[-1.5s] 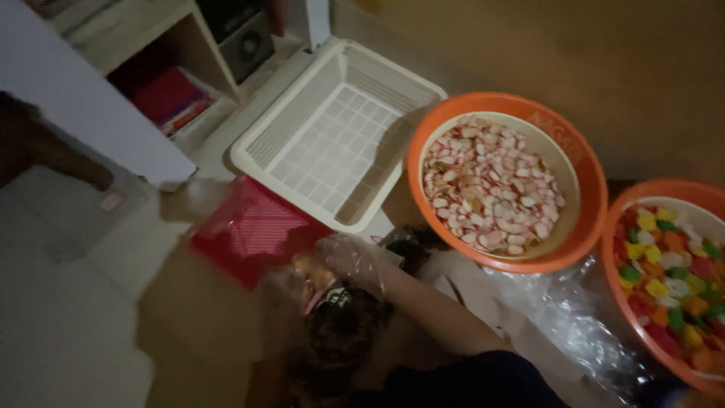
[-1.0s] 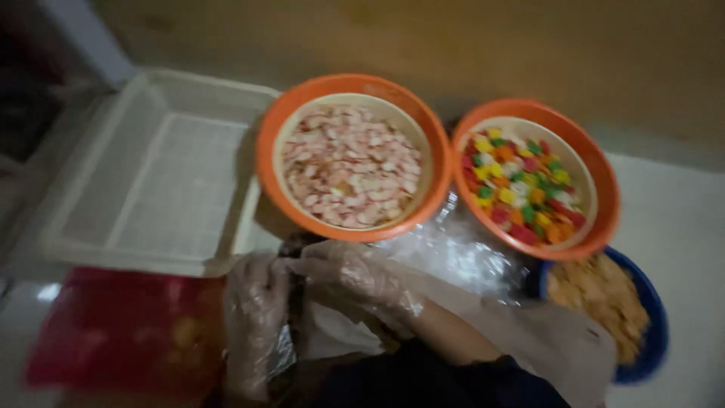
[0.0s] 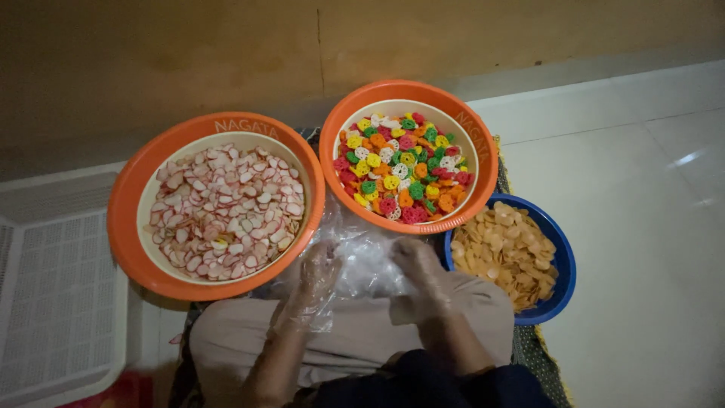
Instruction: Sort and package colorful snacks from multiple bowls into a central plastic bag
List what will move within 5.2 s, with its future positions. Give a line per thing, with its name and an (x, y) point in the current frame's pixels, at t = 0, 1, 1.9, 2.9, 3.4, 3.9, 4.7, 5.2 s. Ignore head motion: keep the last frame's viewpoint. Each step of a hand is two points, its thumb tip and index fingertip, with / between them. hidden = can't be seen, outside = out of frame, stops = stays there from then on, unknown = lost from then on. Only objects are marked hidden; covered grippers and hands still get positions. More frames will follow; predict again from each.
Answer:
second clear plastic snack bag: (365, 266) (485, 239) (487, 253) (496, 252) (490, 245) (493, 244) (500, 255) (497, 254)
left hand: (349, 257)/(341, 240) (462, 240)/(457, 239) (469, 225)/(464, 233) (481, 228)/(475, 229) (481, 207)/(478, 212) (483, 213)/(484, 219) (478, 219)/(485, 232) (490, 227)/(492, 239)
right hand: (388, 260)/(389, 258) (509, 237)/(512, 244) (495, 250)/(509, 246) (508, 253)/(509, 243) (470, 282)/(478, 267) (465, 274)/(474, 271) (501, 256)/(503, 244) (499, 249)/(505, 229)

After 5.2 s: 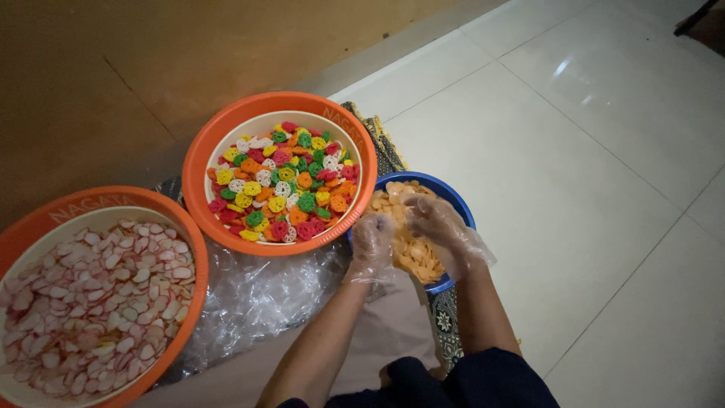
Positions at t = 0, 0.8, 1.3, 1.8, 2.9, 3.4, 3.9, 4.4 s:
right hand: (404, 231)/(403, 210) (407, 239)/(407, 227) (424, 228)/(424, 212) (409, 247)/(408, 235) (407, 225)/(399, 210) (419, 219)/(421, 206) (399, 252)/(407, 248) (422, 238)/(424, 237)

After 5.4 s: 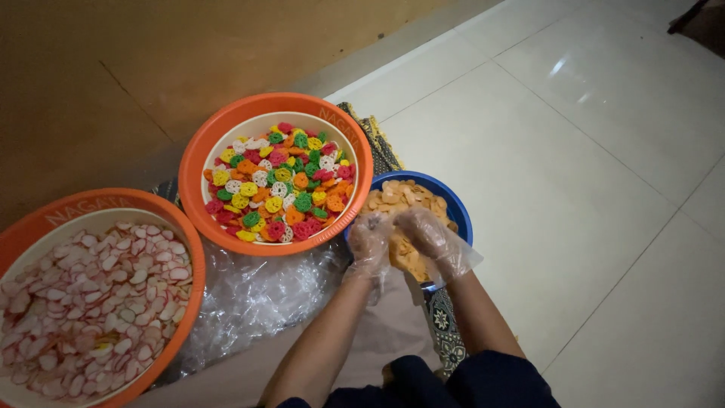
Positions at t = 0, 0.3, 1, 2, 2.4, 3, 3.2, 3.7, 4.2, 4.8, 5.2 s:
right hand: (393, 224)/(389, 215) (407, 207)/(405, 198) (419, 253)/(419, 256) (396, 223)/(388, 211) (397, 227)/(399, 215) (423, 248)/(419, 241) (399, 266)/(407, 248) (403, 263)/(410, 259) (408, 231)/(409, 216) (404, 226)/(400, 216) (414, 251)/(414, 248)

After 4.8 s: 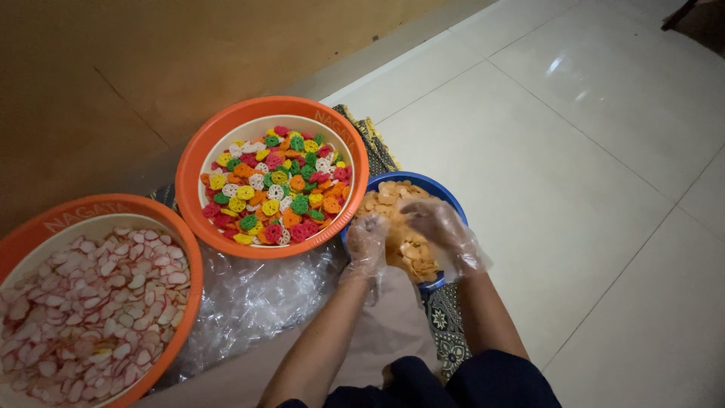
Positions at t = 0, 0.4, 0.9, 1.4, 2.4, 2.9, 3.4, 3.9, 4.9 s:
right hand: (403, 225)/(399, 214) (413, 250)/(413, 246) (395, 256)/(397, 257) (412, 238)/(415, 228) (398, 233)/(387, 211) (394, 254)/(398, 244) (407, 224)/(404, 214) (400, 231)/(396, 214) (416, 244)/(419, 248)

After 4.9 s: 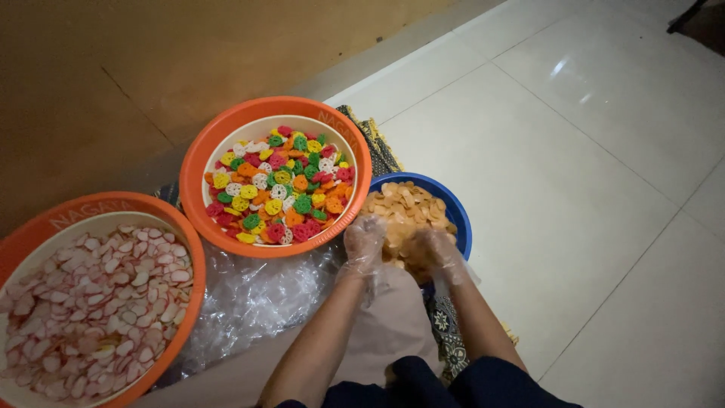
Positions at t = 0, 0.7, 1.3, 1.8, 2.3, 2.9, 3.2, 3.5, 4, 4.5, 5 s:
second clear plastic snack bag: (393, 240) (395, 241) (391, 238) (392, 240) (397, 241) (396, 242) (393, 242) (396, 250) (347, 274) outside outside
left hand: (377, 221)/(374, 219) (379, 221)/(377, 217) (371, 220)/(373, 217) (376, 222)/(374, 217) (380, 222)/(378, 218) (379, 222)/(378, 217) (376, 221)/(375, 216) (385, 222)/(383, 218) (321, 265)/(316, 268) outside outside
right hand: (417, 245)/(419, 248) (399, 228)/(391, 215) (418, 240)/(417, 241) (417, 247)/(423, 253) (401, 241)/(413, 235) (406, 243)/(398, 224) (411, 231)/(401, 225) (399, 238)/(398, 233) (359, 262)/(354, 260) outside outside

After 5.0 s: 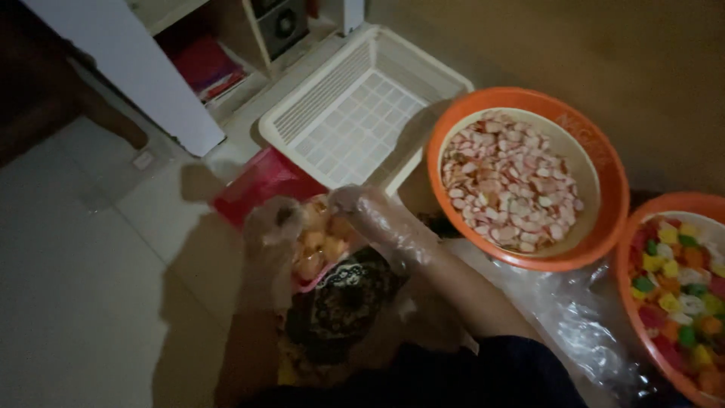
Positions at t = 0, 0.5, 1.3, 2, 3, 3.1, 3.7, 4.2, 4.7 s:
second clear plastic snack bag: (316, 244) (332, 236) (353, 229) (381, 245) (381, 245) (381, 245) hidden hidden hidden
third clear plastic snack bag: hidden hidden hidden (573, 319) (637, 363) (643, 369) outside outside outside
left hand: (298, 215)/(298, 212) (316, 215)/(319, 222) (317, 202)/(320, 196) (553, 296)/(558, 287) (684, 368)/(677, 326) (675, 358)/(676, 322) outside outside outside
right hand: (339, 216)/(331, 203) (333, 233)/(324, 211) (404, 208)/(415, 218) (607, 329)/(603, 315) (644, 354)/(658, 339) (657, 357)/(668, 343) outside outside outside

